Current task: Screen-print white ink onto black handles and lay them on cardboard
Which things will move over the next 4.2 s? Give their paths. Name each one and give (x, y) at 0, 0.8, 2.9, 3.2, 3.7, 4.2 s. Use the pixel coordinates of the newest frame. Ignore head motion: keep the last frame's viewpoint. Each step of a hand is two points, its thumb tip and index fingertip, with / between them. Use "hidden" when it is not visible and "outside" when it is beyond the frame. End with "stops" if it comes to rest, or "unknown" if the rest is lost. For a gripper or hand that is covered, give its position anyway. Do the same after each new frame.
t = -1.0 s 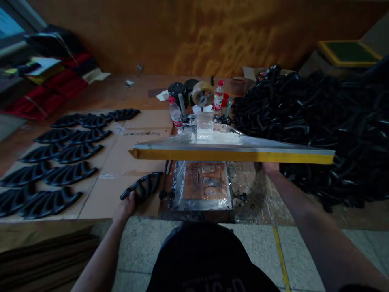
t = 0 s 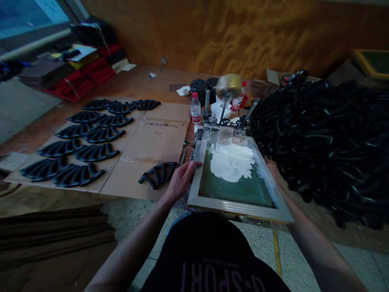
aluminium screen-printing frame: (234, 173) (225, 173) (247, 136) stops
small ink squeegee: (226, 136) (221, 170) (229, 120) stops
black plastic handle: (148, 179) (148, 179) (148, 179) (145, 175) (137, 161) (123, 129)
black plastic handle: hidden hidden (142, 180) (141, 179) (136, 167) (128, 137)
nested bunch of black handles: (163, 172) (163, 172) (163, 172) (164, 169) (163, 160) (151, 137)
black plastic handle: hidden hidden (244, 165) (218, 172) (221, 171) (221, 171)
left hand: (194, 163)/(201, 163) (199, 177)/(197, 169) (153, 180)/(145, 180) (171, 178)/(163, 172) (166, 171)/(159, 164) (148, 147)/(146, 139)
right hand: (259, 158)/(253, 157) (227, 176)/(221, 176) (242, 169)/(237, 161) (221, 174)/(214, 171) (189, 172)/(184, 171) (148, 147)/(149, 145)

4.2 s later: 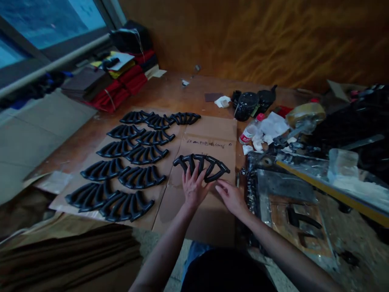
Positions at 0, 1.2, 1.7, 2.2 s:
aluminium screen-printing frame: (343, 178) (343, 178) (343, 178) (318, 224)
black plastic handle: (191, 164) (182, 133) stops
black plastic handle: (182, 164) (177, 134) stops
nested bunch of black handles: (211, 167) (191, 132) stops
black plastic handle: (303, 219) (303, 219) (311, 220) hidden
left hand: (211, 182)/(206, 170) (198, 154)/(193, 146) (240, 177)/(234, 169) (324, 239)/(303, 221)
right hand: (218, 187)/(214, 181) (207, 188)/(207, 178) (299, 254)/(288, 226) (383, 209)/(369, 198)

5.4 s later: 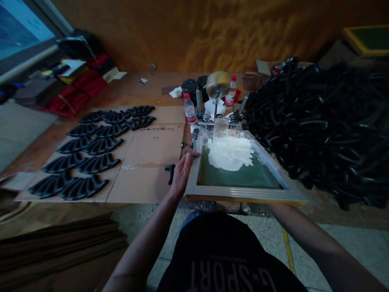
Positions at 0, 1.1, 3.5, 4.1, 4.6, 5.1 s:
aluminium screen-printing frame: (236, 164) (225, 169) (230, 169) (226, 170) (226, 170) (242, 133)
small ink squeegee: (221, 128) (217, 171) (219, 135) (219, 174) (217, 155) (219, 116)
left hand: (190, 156)/(199, 158) (200, 175)/(197, 167) (193, 162)/(198, 159) (199, 173)/(197, 165) (199, 173)/(196, 163) (185, 130)/(196, 129)
right hand: (228, 172)/(226, 158) (226, 173)/(221, 175) unknown

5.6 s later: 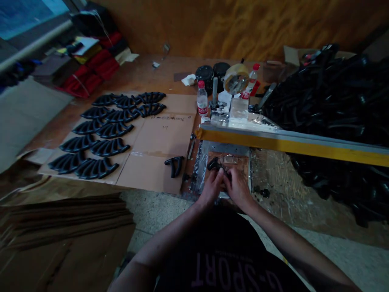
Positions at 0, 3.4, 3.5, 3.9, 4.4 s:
aluminium screen-printing frame: (264, 132) (264, 132) (264, 132) (269, 135) (244, 167)
black plastic handle: (217, 166) (165, 164) (167, 163) stops
black plastic handle: hidden hidden (284, 167) (232, 167) hidden
left hand: (223, 171)/(226, 172) (175, 173)/(168, 166) (174, 170)/(169, 163) (195, 135)/(196, 130) (203, 161)/(206, 158)
right hand: (224, 174)/(227, 175) (286, 165)/(288, 164) (276, 164)/(277, 161) (232, 170)/(224, 167) unknown

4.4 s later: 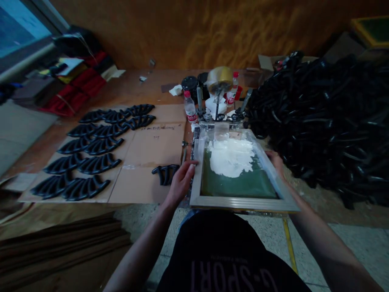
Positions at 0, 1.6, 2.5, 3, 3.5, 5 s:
aluminium screen-printing frame: (234, 166) (246, 140) (247, 134) (246, 133) (232, 169) (244, 148)
black plastic handle: hidden (222, 168) (149, 181) stops
black plastic handle: hidden hidden (254, 168) (219, 169) hidden hidden
left hand: (193, 166)/(197, 162) (184, 136)/(195, 133) (156, 178)/(155, 182) (173, 141)/(184, 145) (195, 171)/(198, 166) (182, 139)/(196, 138)

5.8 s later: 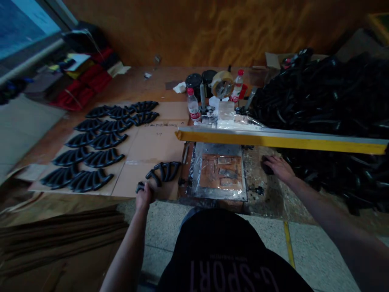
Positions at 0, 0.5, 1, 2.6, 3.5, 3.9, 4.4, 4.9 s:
aluminium screen-printing frame: (249, 132) (249, 132) (234, 169) (248, 141) (248, 122) stops
black plastic handle: (154, 177) (154, 177) (154, 177) (154, 177) (154, 177) (154, 177) (154, 177) (152, 168)
black plastic handle: hidden hidden (149, 182) (149, 182) (149, 182) (149, 182) (149, 182) (146, 170)
black plastic handle: (267, 165) (221, 166) hidden (221, 167) (202, 170) (189, 171) (134, 193) (134, 173)
right hand: (271, 165)/(264, 163) (225, 168)/(219, 166) unknown

